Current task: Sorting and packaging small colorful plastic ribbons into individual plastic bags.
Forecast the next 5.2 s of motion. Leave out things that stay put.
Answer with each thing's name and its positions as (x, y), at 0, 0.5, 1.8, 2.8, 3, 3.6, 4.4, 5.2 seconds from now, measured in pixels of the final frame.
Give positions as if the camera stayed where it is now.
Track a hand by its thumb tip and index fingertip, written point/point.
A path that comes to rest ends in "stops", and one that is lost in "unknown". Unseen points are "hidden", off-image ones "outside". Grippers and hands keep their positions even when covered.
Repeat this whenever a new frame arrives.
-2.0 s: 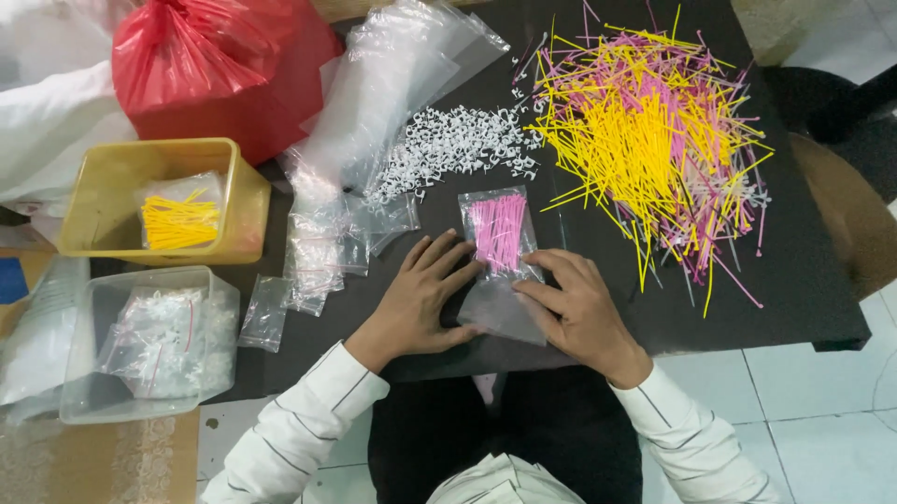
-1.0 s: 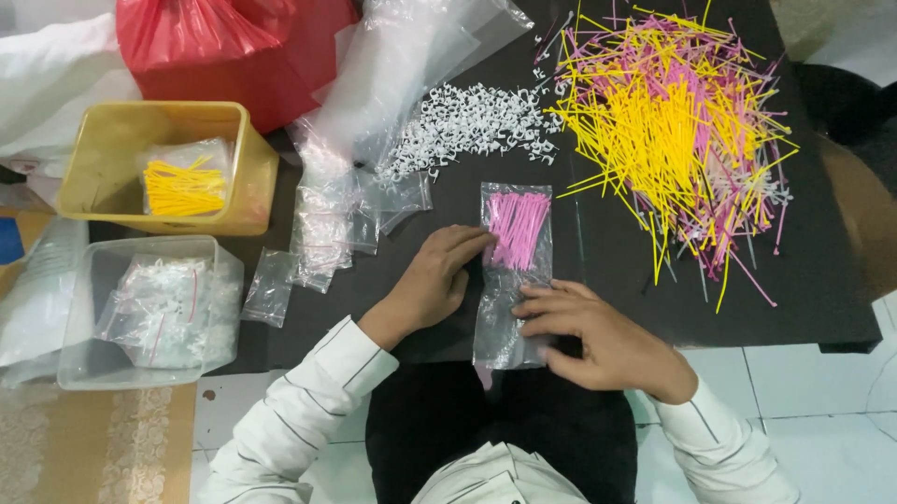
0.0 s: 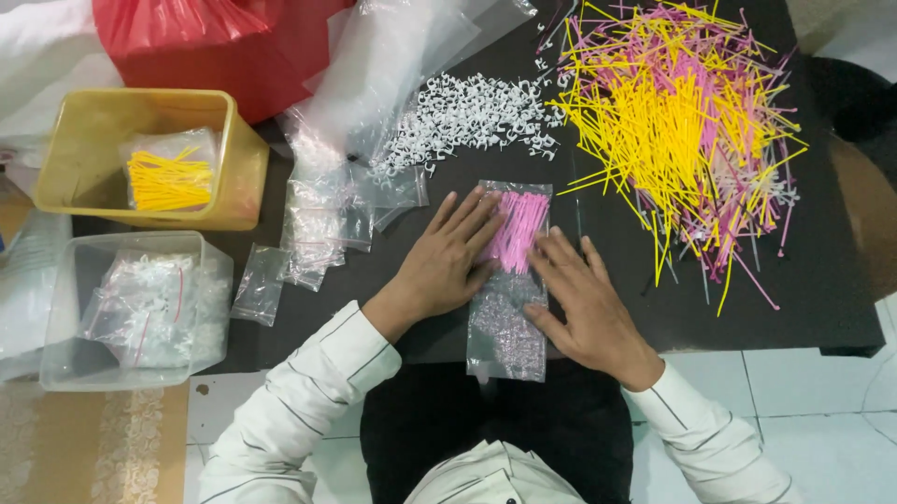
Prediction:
clear bag of pink plastic ribbons: (512, 273) (512, 267) (509, 260) (499, 277) (502, 277) (356, 242) (150, 166) (150, 166)
left hand: (500, 264)/(507, 216) (511, 287)/(512, 223) (512, 285)/(519, 216) (479, 310)/(443, 253) (464, 314)/(440, 259) (271, 270)/(223, 204) (430, 293)/(443, 253) (569, 238)/(585, 221)
right hand: (523, 309)/(524, 249) (552, 274)/(578, 225) (512, 362)/(521, 258) (495, 345)/(491, 285) (513, 322)/(495, 295) (393, 250)/(380, 267) (455, 292)/(445, 272) (546, 272)/(547, 257)

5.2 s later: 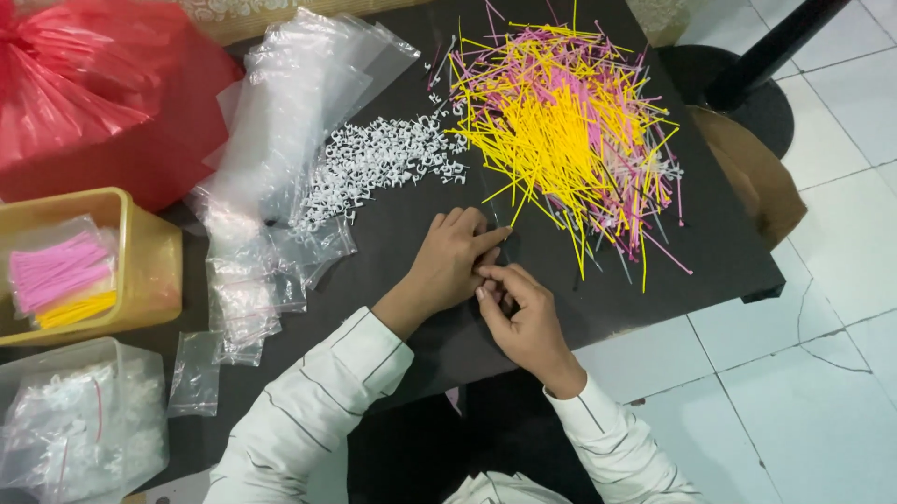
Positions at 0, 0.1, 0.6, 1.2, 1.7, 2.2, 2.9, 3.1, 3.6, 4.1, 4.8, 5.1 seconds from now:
bundle of yellow plastic ribbons: hidden hidden hidden hidden hidden hidden hidden (547, 130) (516, 160) (511, 165) (524, 173) (503, 191)
left hand: (498, 251)/(507, 232) (492, 248)/(504, 230) (472, 236)/(475, 226) (476, 241)/(481, 234) (471, 237)/(477, 231) (472, 237)/(476, 233) (463, 219)/(473, 199) (468, 170)/(464, 121) (504, 170)/(505, 173) (500, 189)/(498, 187) (483, 212)/(483, 210) (463, 199)/(472, 196)
right hand: (479, 289)/(478, 274) (484, 287)/(482, 271) (487, 287)/(485, 271) (556, 141)/(580, 155) (551, 141)/(569, 153) (570, 130)/(580, 136) (587, 114)/(588, 133) (546, 134)/(555, 152) (514, 155)/(524, 177) (506, 162)/(513, 183) (531, 150)/(527, 166) (504, 175)/(504, 189)

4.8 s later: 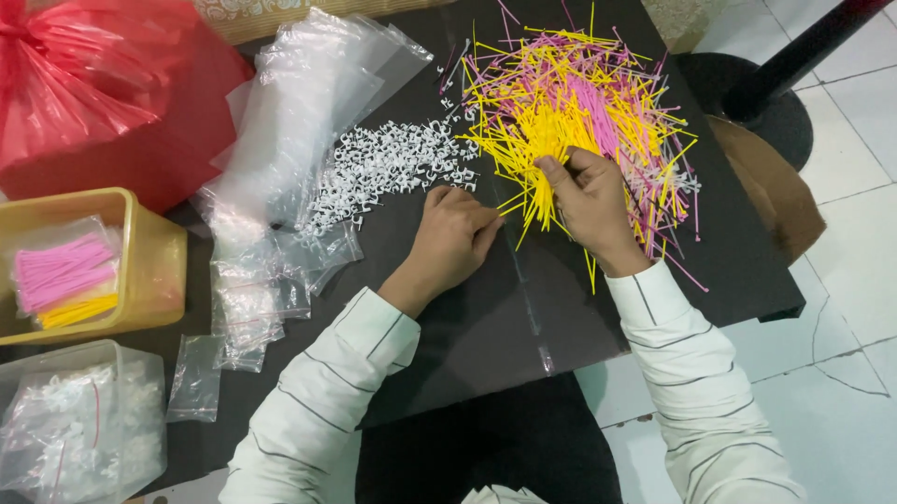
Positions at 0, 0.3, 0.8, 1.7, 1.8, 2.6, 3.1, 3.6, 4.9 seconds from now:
bundle of yellow plastic ribbons: (542, 185) (519, 202) (520, 206) (497, 213) (496, 214) (483, 201) (487, 238) (475, 251) (440, 282)
left hand: (498, 223)/(497, 220) (479, 210)/(487, 207) (473, 214)/(479, 194) (486, 230)/(473, 174) (484, 230)/(476, 174) (479, 230)/(492, 196) (494, 250)/(508, 247) (487, 231)/(503, 236) (446, 267)/(449, 276)
right hand: (551, 162)/(545, 178) (520, 186)/(520, 200) (516, 190)/(523, 211) (495, 206)/(514, 229) (495, 206)/(510, 231) (507, 183)/(497, 181) (509, 178)/(482, 169) (516, 189)/(483, 169) (433, 287)/(427, 301)

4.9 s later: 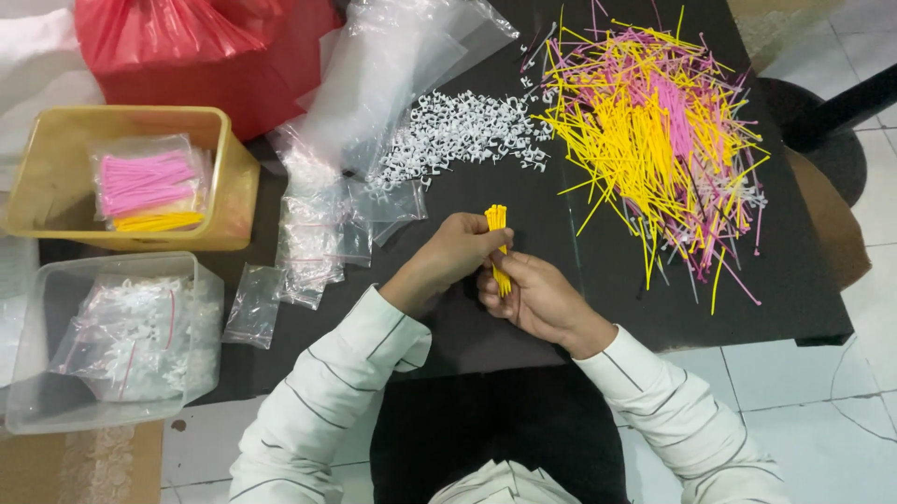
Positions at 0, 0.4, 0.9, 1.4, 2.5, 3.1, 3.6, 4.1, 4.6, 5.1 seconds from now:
bundle of yellow plastic ribbons: (498, 249) (486, 243) (486, 248) (485, 247) (481, 242) (481, 234) (484, 232) (504, 252) stops
left hand: (509, 235)/(505, 246) (493, 232)/(478, 232) (476, 244)/(460, 246) (478, 255)/(465, 233) (473, 280)/(453, 202) (455, 252)/(446, 197) (476, 255)/(461, 209) (487, 233)/(472, 194) (492, 230)/(483, 197) (492, 233)/(487, 201)
right hand: (491, 252)/(483, 265) (489, 287)/(478, 290) (515, 281)/(515, 254) (509, 255)/(492, 221) (507, 312)/(494, 214) (489, 266)/(501, 207) (492, 245)/(491, 220) (611, 183)/(637, 184) (563, 156)/(599, 148) (593, 149)/(601, 153)

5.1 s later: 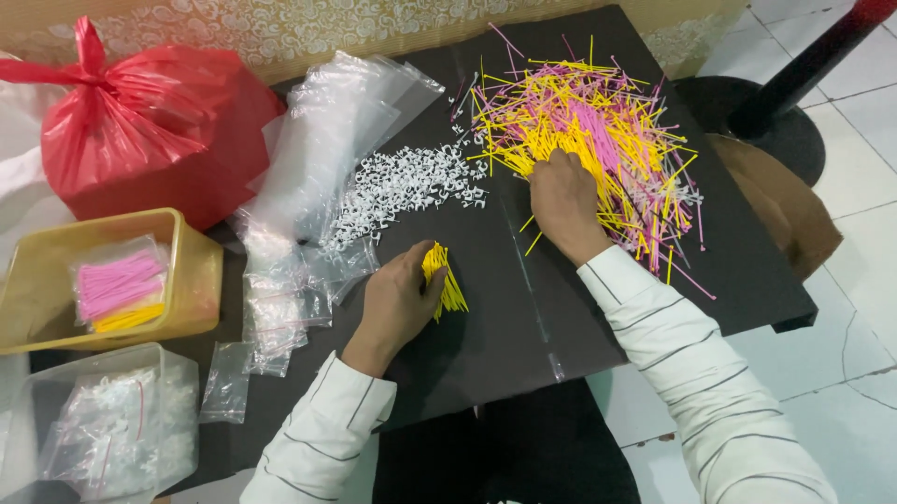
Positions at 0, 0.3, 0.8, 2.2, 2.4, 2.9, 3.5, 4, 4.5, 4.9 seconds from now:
small bunch of yellow plastic ribbons: hidden hidden hidden hidden hidden (560, 153) (534, 159) (532, 158) (539, 166) (510, 160)
left hand: (441, 272)/(432, 243) (440, 267)/(433, 242) (504, 212)/(493, 186) (520, 128)/(523, 139) (530, 147)/(531, 148) (540, 163)/(542, 169) (525, 143)/(534, 144) (523, 152)/(535, 152) (536, 176)/(552, 182) (515, 164)/(537, 168)
right hand: (532, 176)/(541, 177) (546, 168)/(554, 172) (575, 154)/(579, 159) (575, 148)/(566, 151) (578, 147)/(569, 150) (580, 143)/(567, 138) (554, 150)/(548, 140) (563, 141)/(542, 159) (553, 156)/(543, 135) (565, 149)/(556, 130)

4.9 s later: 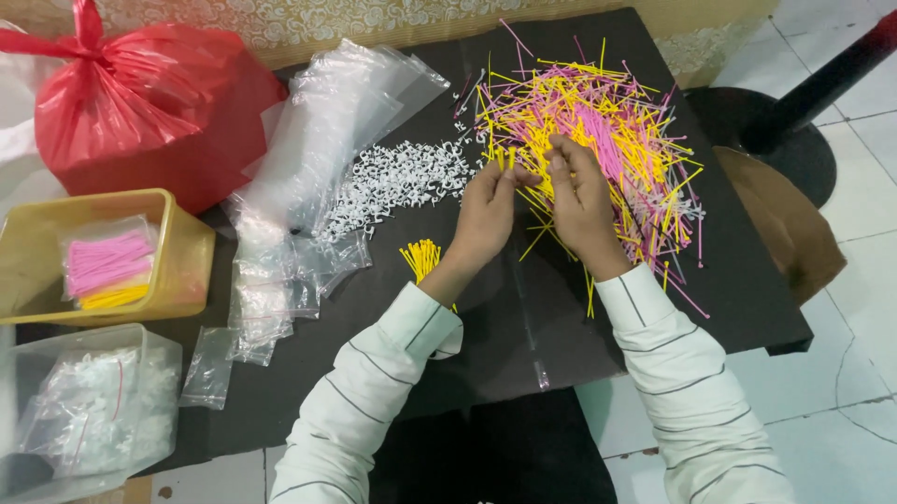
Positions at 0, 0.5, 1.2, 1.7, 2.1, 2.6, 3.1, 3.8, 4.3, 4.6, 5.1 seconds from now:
bundle of yellow plastic ribbons: (423, 262) (423, 262) (430, 271) (438, 277) stops
small bunch of yellow plastic ribbons: (505, 165) (484, 218) hidden hidden hidden hidden hidden hidden hidden hidden hidden
small bunch of yellow plastic ribbons: hidden hidden hidden hidden hidden hidden hidden (573, 171) (559, 165) (553, 174) (531, 161)
left hand: (509, 169)/(532, 175) (478, 199)/(498, 199) (423, 284)/(416, 288) (416, 275)/(417, 269) (415, 275)/(418, 271) (421, 275)/(422, 271) (422, 264)/(421, 260) (573, 171)/(573, 178) (556, 178)/(566, 187) (555, 184)/(560, 200) (533, 178)/(551, 193)
right hand: (559, 158)/(552, 139) (486, 223)/(490, 242) (455, 273)/(455, 274) (459, 247)/(458, 242) (568, 202)/(576, 191) (558, 197)/(568, 193) (576, 191)/(580, 189) (577, 179)/(576, 186) (549, 198)/(548, 205) (547, 199)/(544, 211) (573, 174)/(576, 162)

